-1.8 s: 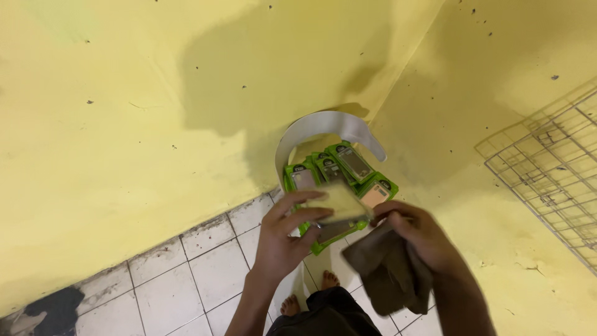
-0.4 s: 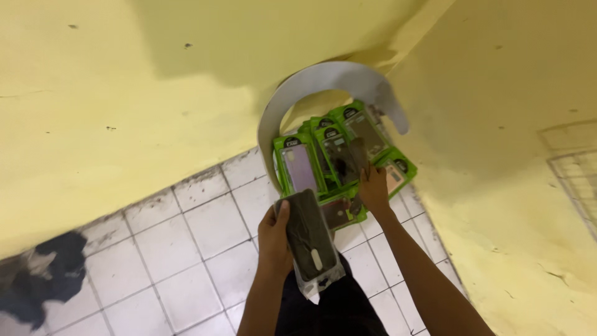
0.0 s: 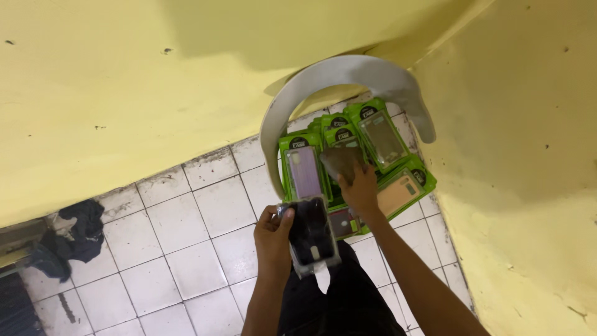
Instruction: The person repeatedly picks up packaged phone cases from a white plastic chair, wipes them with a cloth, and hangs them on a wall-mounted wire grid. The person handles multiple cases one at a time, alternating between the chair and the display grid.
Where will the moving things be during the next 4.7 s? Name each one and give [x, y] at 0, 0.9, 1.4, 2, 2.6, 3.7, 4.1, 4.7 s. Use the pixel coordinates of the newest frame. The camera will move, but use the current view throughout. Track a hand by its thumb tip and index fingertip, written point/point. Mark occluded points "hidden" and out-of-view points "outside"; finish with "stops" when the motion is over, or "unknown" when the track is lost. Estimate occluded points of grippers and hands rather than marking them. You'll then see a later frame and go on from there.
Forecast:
brown cloth: [341, 163] [352, 188] stops
phone case in clear plastic sleeve: [312, 233] outside outside outside outside outside hidden outside
left hand: [293, 213]/[293, 212] outside outside outside outside outside unknown
right hand: [342, 174]/[355, 159] outside outside outside outside unknown

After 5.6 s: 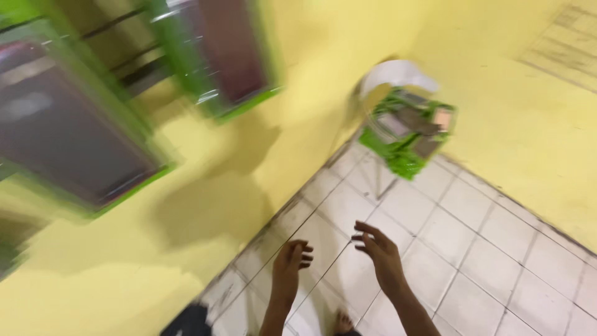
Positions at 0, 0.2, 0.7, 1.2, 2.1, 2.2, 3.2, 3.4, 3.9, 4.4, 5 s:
brown cloth: [415, 119] [415, 119] [415, 119] [415, 119] [415, 119] [415, 119] [411, 92] [433, 68] [443, 55] [464, 8] [458, 40]
pink phone case in green package: [443, 119] [443, 119] [443, 119] [443, 119] [437, 113] [443, 105] [402, 128] [417, 105] [432, 39] [450, 45] [441, 32]
left hand: [298, 250]/[306, 248] [342, 233]/[349, 233] [419, 145]/[422, 146] [431, 107]/[430, 108] [432, 115]/[425, 113] [432, 110]/[421, 108] [396, 132]/[391, 132] [407, 108]/[411, 106] [414, 61]/[429, 52] [446, 51]/[452, 46] [438, 45]/[428, 38]
right hand: [366, 238]/[359, 226] [427, 240]/[417, 229] [488, 155]/[481, 151] [459, 126]/[458, 126] [442, 124]/[443, 126] [450, 114]/[450, 115] [423, 98]/[424, 95] [446, 85]/[442, 73] [456, 75]/[448, 55] [474, 28]/[469, 10] [456, 79]/[455, 47]

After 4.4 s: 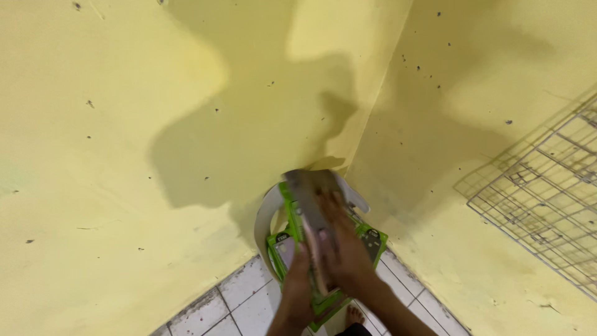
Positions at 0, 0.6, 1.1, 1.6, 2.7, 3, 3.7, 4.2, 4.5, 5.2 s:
brown cloth: [314, 201] [287, 254] [306, 191] [336, 258] [321, 242] [336, 233] stops
pink phone case in green package: [306, 238] [303, 210] [301, 265] [303, 244] [300, 293] [274, 325] outside outside outside outside
left hand: [299, 244]/[323, 230] [297, 228]/[300, 204] [296, 246]/[310, 226] [294, 238]/[270, 224] [294, 287]/[289, 288] [265, 324]/[260, 321] outside outside unknown
right hand: [326, 234]/[328, 202] [279, 311]/[296, 255] [305, 227]/[312, 190] [328, 260]/[326, 253] [319, 258]/[318, 239] [284, 291]/[283, 288] outside outside outside outside

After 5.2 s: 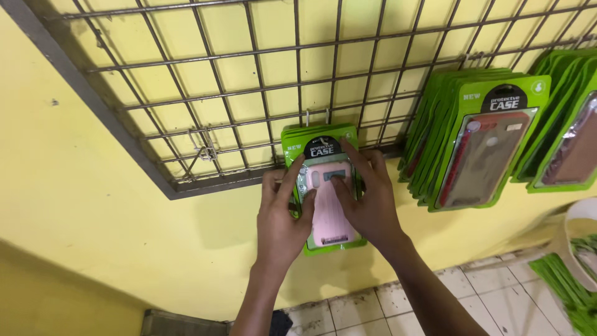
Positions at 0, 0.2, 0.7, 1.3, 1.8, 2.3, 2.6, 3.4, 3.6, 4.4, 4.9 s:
pink phone case in green package: [327, 196] [335, 193] [312, 208] stops
left hand: [315, 194]/[303, 155] [322, 208]/[310, 176] [384, 283]/[374, 260] outside outside outside outside outside outside outside outside
right hand: [337, 181]/[345, 139] [348, 197]/[358, 157] [445, 280]/[453, 251] outside outside outside outside outside outside outside outside

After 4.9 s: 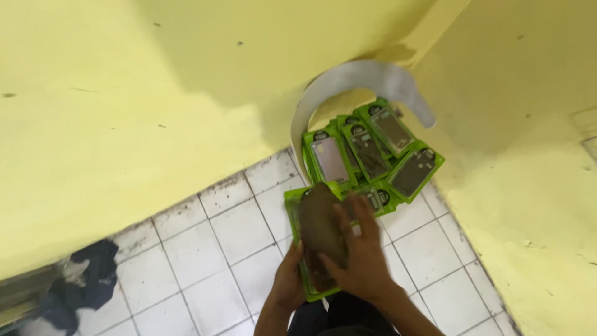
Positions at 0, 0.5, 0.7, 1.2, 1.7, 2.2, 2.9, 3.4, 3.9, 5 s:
brown cloth: [323, 224] [192, 316] [207, 262] [231, 286] [125, 295] outside [352, 221] [329, 174] [343, 184] [343, 184]
red-edged phone case in green package: [310, 250] [152, 295] [137, 333] [111, 327] outside [210, 271] [335, 245] [328, 241] [319, 245] outside
left hand: [299, 244]/[312, 229] [129, 330]/[155, 288] outside/[124, 310] outside/[63, 317] [170, 311]/[196, 266] [155, 308]/[201, 259] [346, 245]/[305, 207] [329, 230]/[292, 211] [318, 237]/[276, 223] outside
right hand: [327, 257]/[341, 208] outside [203, 315]/[185, 275] [223, 313]/[229, 284] outside/[122, 292] outside [361, 201]/[349, 202] [329, 186]/[321, 165] [334, 198]/[334, 183] outside

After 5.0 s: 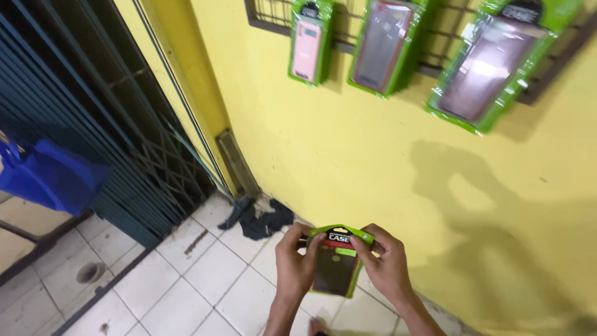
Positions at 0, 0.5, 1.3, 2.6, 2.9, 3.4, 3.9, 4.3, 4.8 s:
red-edged phone case in green package: [336, 262] [299, 138] [312, 57] hidden hidden hidden hidden hidden hidden
left hand: [324, 234]/[320, 236] [288, 110]/[284, 111] [313, 35]/[311, 23] [378, 321]/[389, 317] outside outside outside outside outside
right hand: [353, 239]/[356, 243] [318, 114]/[326, 92] [336, 43]/[341, 25] outside outside outside outside outside outside

